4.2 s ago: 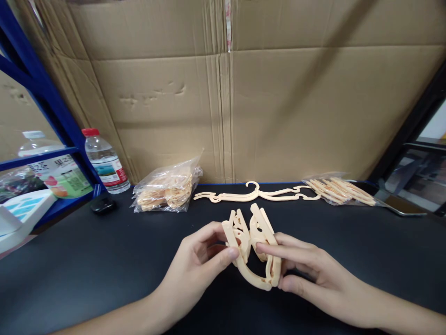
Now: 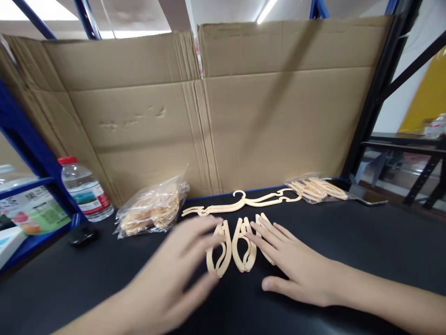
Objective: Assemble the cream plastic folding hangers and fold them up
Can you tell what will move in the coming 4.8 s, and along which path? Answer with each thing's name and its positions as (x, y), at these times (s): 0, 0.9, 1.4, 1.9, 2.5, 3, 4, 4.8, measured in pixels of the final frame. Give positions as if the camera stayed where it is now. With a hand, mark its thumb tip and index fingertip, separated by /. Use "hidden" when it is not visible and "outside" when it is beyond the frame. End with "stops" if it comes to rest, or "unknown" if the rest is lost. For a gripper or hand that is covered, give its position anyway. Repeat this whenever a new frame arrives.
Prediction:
cream plastic folding hanger: (219, 249) (215, 238) (218, 241) (218, 240) (215, 248) stops
cream plastic folding hanger: (244, 246) (239, 237) stops
cream plastic folding hanger: (267, 237) (260, 226) (261, 230) (260, 231) stops
cream plastic hanger end piece: (291, 194) (291, 194) (291, 194) (291, 194) hidden hidden hidden (306, 208)
left hand: (220, 292)/(233, 249) (237, 303)/(247, 251) (215, 263)/(228, 237) (218, 263)/(237, 246) (209, 229)/(213, 226) (206, 231)/(207, 223) (202, 231)/(202, 224) (192, 221)/(195, 211)
right hand: (263, 288)/(248, 234) (249, 272)/(241, 229) (266, 253)/(254, 241) (265, 252)/(252, 243) (282, 201)/(277, 201) (277, 208)/(270, 204) (276, 202)/(278, 205) (278, 214)/(279, 215)

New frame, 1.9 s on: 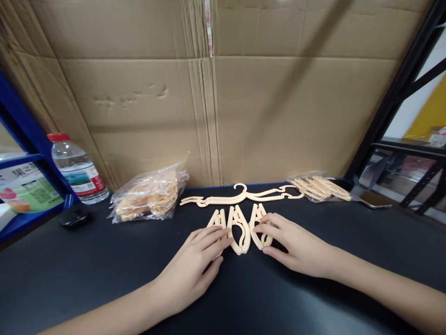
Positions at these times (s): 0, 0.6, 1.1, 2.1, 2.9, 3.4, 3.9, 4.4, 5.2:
cream plastic folding hanger: (217, 232) (214, 240) stops
cream plastic hanger end piece: (292, 191) hidden hidden hidden (313, 205) (310, 211) (314, 210) (307, 199) (297, 181)
left hand: (217, 256)/(238, 240) (209, 221)/(213, 218) (206, 223)/(207, 214) (201, 222)/(201, 214) (191, 211)/(194, 201) (200, 218)/(203, 204) (201, 219)/(202, 206) stops
right hand: (267, 248)/(254, 237) (287, 196)/(280, 196) (280, 203)/(272, 199) (280, 197)/(282, 201) (283, 209)/(284, 210) (281, 214)/(281, 215) (284, 212)/(273, 205) (293, 202)/(285, 199) (289, 208)/(279, 203)

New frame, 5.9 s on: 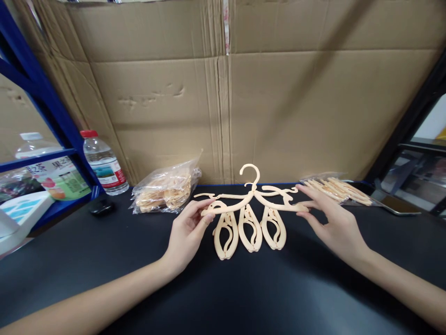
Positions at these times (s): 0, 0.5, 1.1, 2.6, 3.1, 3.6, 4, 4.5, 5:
cream plastic folding hanger with hook: (253, 192) (255, 192) (259, 195) (260, 293) (257, 304) (256, 301) stops
cream plastic hanger end piece: (278, 192) (281, 192) (284, 197) (411, 307) (408, 303) (402, 286) (426, 319) (433, 316) (400, 285)
left hand: (215, 213)/(215, 201) (216, 209)/(215, 197) (221, 212)/(219, 201) (336, 315)/(347, 323) (342, 317)/outside (336, 317)/outside (347, 323)/outside (345, 323)/outside (350, 327)/outside
right hand: (302, 207)/(298, 186) (299, 211)/(292, 196) (295, 214)/(288, 202) (373, 303)/(375, 294) (370, 292)/(379, 287) (370, 281)/(357, 262) (408, 294)/(363, 282) (398, 286)/(375, 298) (385, 300)/(380, 301)

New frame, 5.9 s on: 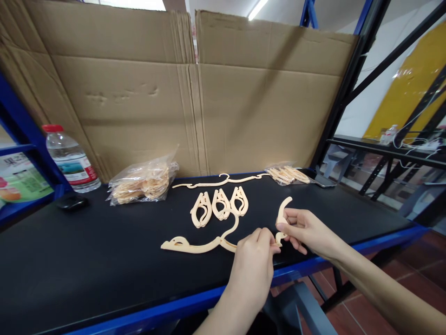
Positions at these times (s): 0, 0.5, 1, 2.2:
cream plastic folding hanger with hook: (220, 240) (219, 243) (227, 220) (215, 208)
cream plastic hanger end piece: (282, 217) (285, 215) (298, 191) hidden
left hand: (270, 244)/(276, 253) (267, 243)/(272, 239) (211, 266)/(212, 244) (209, 201)/(207, 200)
right hand: (273, 226)/(283, 231) (273, 240)/(274, 235) (279, 203)/(287, 184) (225, 190)/(225, 168)

